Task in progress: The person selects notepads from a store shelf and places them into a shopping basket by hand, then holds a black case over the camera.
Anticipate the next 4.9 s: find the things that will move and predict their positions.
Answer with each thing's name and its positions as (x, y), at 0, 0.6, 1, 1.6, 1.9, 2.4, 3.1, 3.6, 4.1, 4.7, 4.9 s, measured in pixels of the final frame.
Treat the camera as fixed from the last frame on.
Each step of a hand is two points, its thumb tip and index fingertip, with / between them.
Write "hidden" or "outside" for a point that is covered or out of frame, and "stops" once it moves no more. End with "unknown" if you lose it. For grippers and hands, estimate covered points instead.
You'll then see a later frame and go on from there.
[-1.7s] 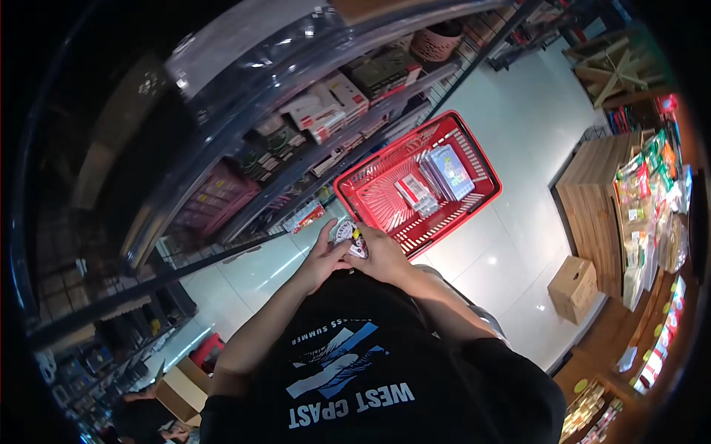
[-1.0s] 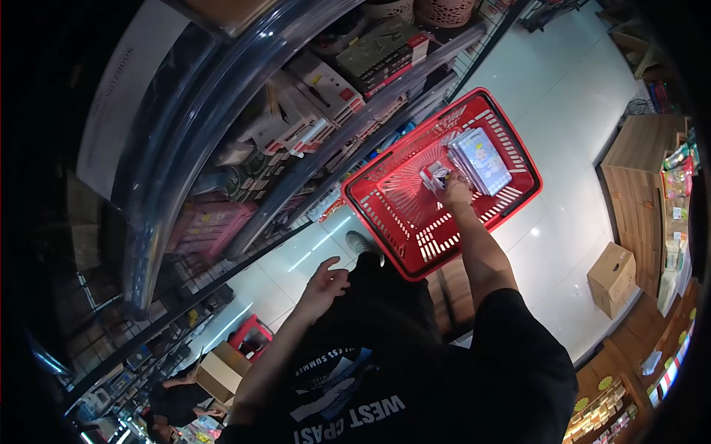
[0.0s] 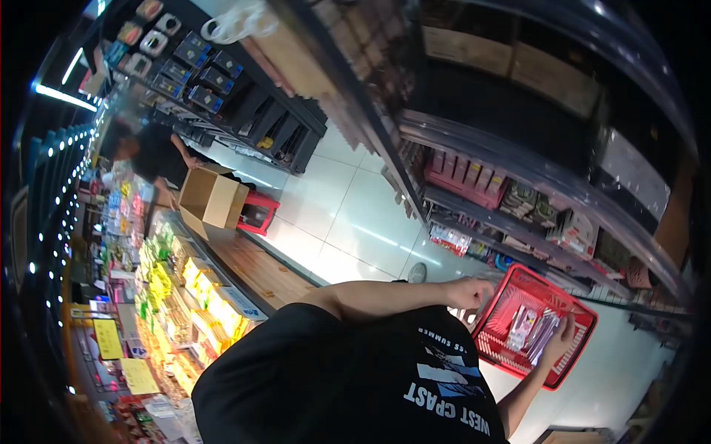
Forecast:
stack of pink cartoon notepads: hidden hidden hidden hidden hidden (552, 336) (533, 315) (536, 308) (540, 305) (537, 312) (537, 312)
left hand: (477, 304)/(489, 296) (453, 280)/(467, 271) (446, 273)/(462, 263) (444, 274)/(460, 264) (443, 275)/(460, 267) (443, 283)/(461, 278) (445, 298)/(460, 289) (452, 302)/(466, 292) (450, 300)/(465, 292) (465, 292)/(481, 285) (452, 287)/(469, 280)

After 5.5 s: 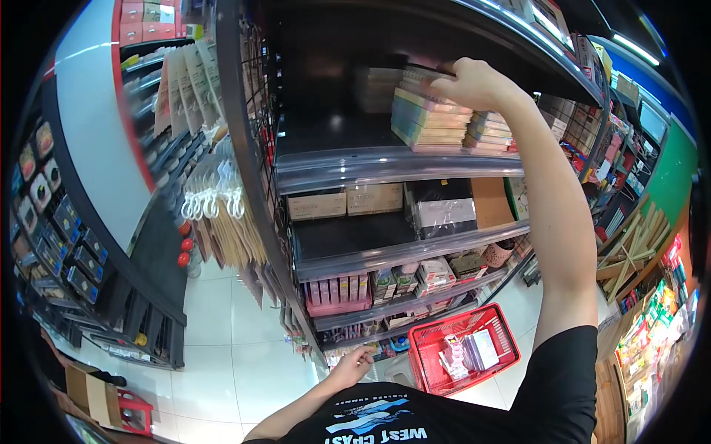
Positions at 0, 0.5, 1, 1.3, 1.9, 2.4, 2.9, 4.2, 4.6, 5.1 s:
light blue spiral notepads: (428, 75) (433, 62) (464, 228) (416, 326) (427, 350) (440, 365) (426, 373) (424, 379) (421, 381) (436, 375)
left hand: (369, 365)/(374, 351) (370, 355)/(377, 340) (398, 326)/(405, 296) (408, 324)/(416, 316) (429, 354)/(420, 345) (417, 362)/(408, 360) (404, 372)/(397, 371) (403, 374)/(397, 375) (401, 377)/(395, 376) (402, 373)/(400, 367)
right hand: (432, 86)/(448, 78) (443, 70)/(451, 59) (481, 266)/(486, 221) (421, 358)/(429, 327) (428, 366)/(445, 341) (436, 377)/(453, 359) (431, 373)/(426, 364) (428, 371)/(426, 370) (427, 375)/(422, 372) (437, 356)/(437, 348)

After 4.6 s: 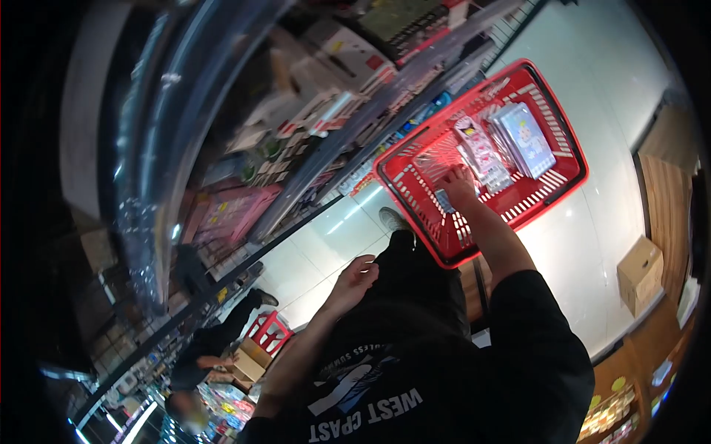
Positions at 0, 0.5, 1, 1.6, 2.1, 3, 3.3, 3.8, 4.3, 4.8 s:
lavender cartoon spiral notepads: hidden hidden hidden hidden hidden (256, 408) (366, 301) (466, 197) (451, 199) (451, 202)
left hand: (376, 270)/(375, 259) (371, 272)/(371, 255) (348, 283)/(352, 280) (313, 302)/(316, 294) (320, 300)/(321, 294) (250, 338)/(281, 324) (335, 299)/(351, 277) (365, 279)/(366, 260) (368, 277)/(370, 264) (369, 278)/(371, 262)
right hand: (449, 191)/(442, 185) (441, 186)/(439, 169) (410, 229)/(415, 152) unknown

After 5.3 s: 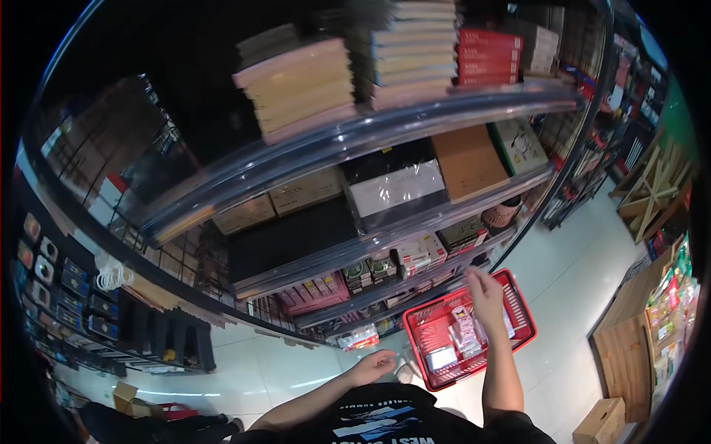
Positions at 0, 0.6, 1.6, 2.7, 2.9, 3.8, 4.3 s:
pastel notepads with green cartoon cover: (293, 69) (292, 67) (332, 148) (443, 348) (451, 348) (438, 354) (436, 358)
left hand: (394, 366)/(396, 357) (363, 372)/(367, 361) (338, 361)/(353, 347) (417, 355)/(410, 342) (401, 358)/(395, 352) (387, 371)/(384, 366) (385, 374)/(379, 367)
right hand: (471, 279)/(468, 273) (204, 89)/(290, 6) (275, 292)/(236, 163) (445, 368)/(449, 332) (452, 365)/(453, 333) (429, 365)/(447, 342) (433, 371)/(439, 345)

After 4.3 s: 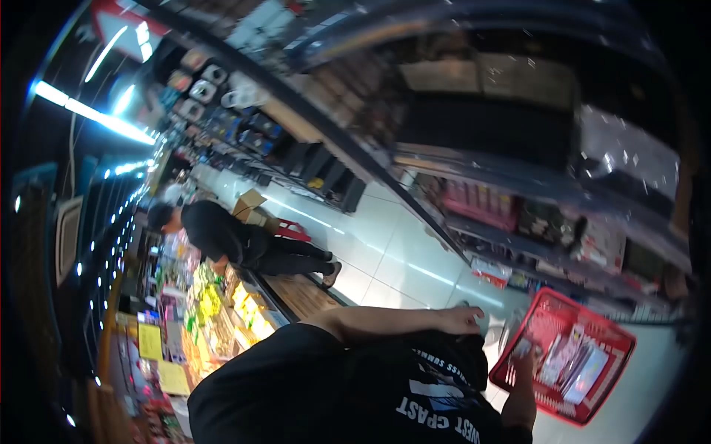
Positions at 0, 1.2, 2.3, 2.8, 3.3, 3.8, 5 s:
pastel notepads with green cartoon cover: (524, 351) (527, 346) (546, 137) hidden hidden hidden hidden
left hand: (477, 330)/(481, 317) (455, 327)/(463, 318) (366, 174)/(418, 31) unknown
right hand: (510, 360)/(537, 343) (519, 358)/(529, 354) (590, 425)/(620, 371) (555, 335)/(557, 314) (573, 324)/(575, 300) unknown

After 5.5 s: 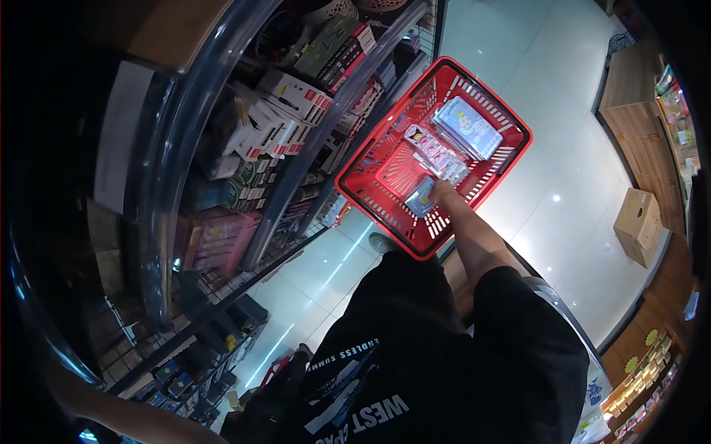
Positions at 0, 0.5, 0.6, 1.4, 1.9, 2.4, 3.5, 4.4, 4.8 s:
lavender cartoon spiral notepads: (422, 198) (421, 198) (419, 198) (127, 429) hidden hidden hidden hidden hidden
right hand: (429, 195)/(435, 192) (422, 203)/(438, 180) (423, 207)/(436, 180) (152, 428)/(71, 340) unknown

